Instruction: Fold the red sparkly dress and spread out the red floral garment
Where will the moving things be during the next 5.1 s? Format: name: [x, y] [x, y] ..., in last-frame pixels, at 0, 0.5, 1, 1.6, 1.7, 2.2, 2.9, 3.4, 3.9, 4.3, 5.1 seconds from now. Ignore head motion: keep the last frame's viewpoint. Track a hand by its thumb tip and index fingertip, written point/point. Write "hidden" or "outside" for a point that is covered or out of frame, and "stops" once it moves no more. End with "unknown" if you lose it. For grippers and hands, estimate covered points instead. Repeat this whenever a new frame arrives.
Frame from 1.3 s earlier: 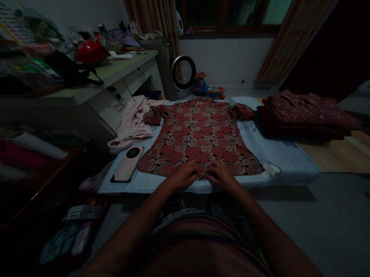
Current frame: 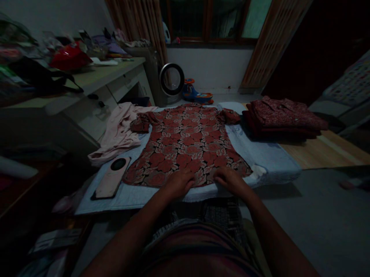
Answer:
left hand: [192, 182]/[194, 182] [196, 171]/[198, 167] [193, 164]/[193, 155] [193, 151]/[192, 142] [193, 149]/[192, 143] [191, 135]/[192, 130] [192, 129]/[190, 123] stops
right hand: [217, 177]/[214, 178] [219, 166]/[217, 167] [217, 161]/[216, 160] [201, 147]/[199, 142] [208, 142]/[207, 141] [201, 134]/[199, 130] [190, 123]/[187, 121] [189, 117]/[188, 113] [205, 114]/[204, 111] [205, 124]/[206, 121] [206, 124]/[207, 121]

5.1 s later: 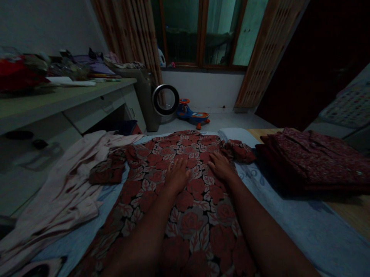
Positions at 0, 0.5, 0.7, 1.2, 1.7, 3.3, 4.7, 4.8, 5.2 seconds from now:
left hand: [189, 171]/[187, 159] [189, 171]/[187, 159] [189, 171]/[187, 159] [189, 171]/[187, 160] [189, 170]/[187, 159] [148, 168]/[154, 162] [151, 190]/[153, 179] [146, 191]/[147, 180] [140, 194]/[147, 184]
right hand: [209, 162]/[209, 156] [211, 161]/[210, 157] [203, 175]/[205, 164] [224, 175]/[227, 166] [230, 186]/[230, 176] [185, 173]/[185, 164] stops

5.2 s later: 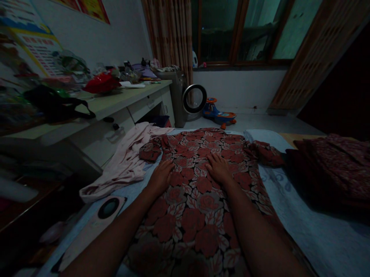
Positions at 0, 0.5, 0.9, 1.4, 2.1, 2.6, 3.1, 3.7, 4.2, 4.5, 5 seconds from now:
left hand: [170, 172]/[175, 166] [162, 173]/[167, 168] [164, 177]/[167, 170] [199, 160]/[204, 154] [210, 163]/[211, 155] stops
right hand: [207, 164]/[207, 157] [207, 164]/[207, 157] [207, 164]/[207, 157] [207, 164]/[207, 157] [213, 164]/[211, 156] [225, 161]/[230, 155] [229, 161]/[231, 155] [238, 159]/[235, 156] [240, 153]/[240, 151] [255, 157]/[253, 155] [255, 156]/[249, 156]

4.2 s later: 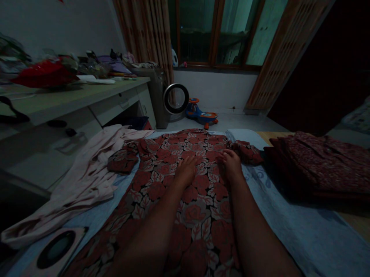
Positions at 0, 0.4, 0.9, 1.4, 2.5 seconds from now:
right hand: [224, 154]/[224, 151] [238, 156]/[236, 155] [238, 155]/[233, 155] unknown

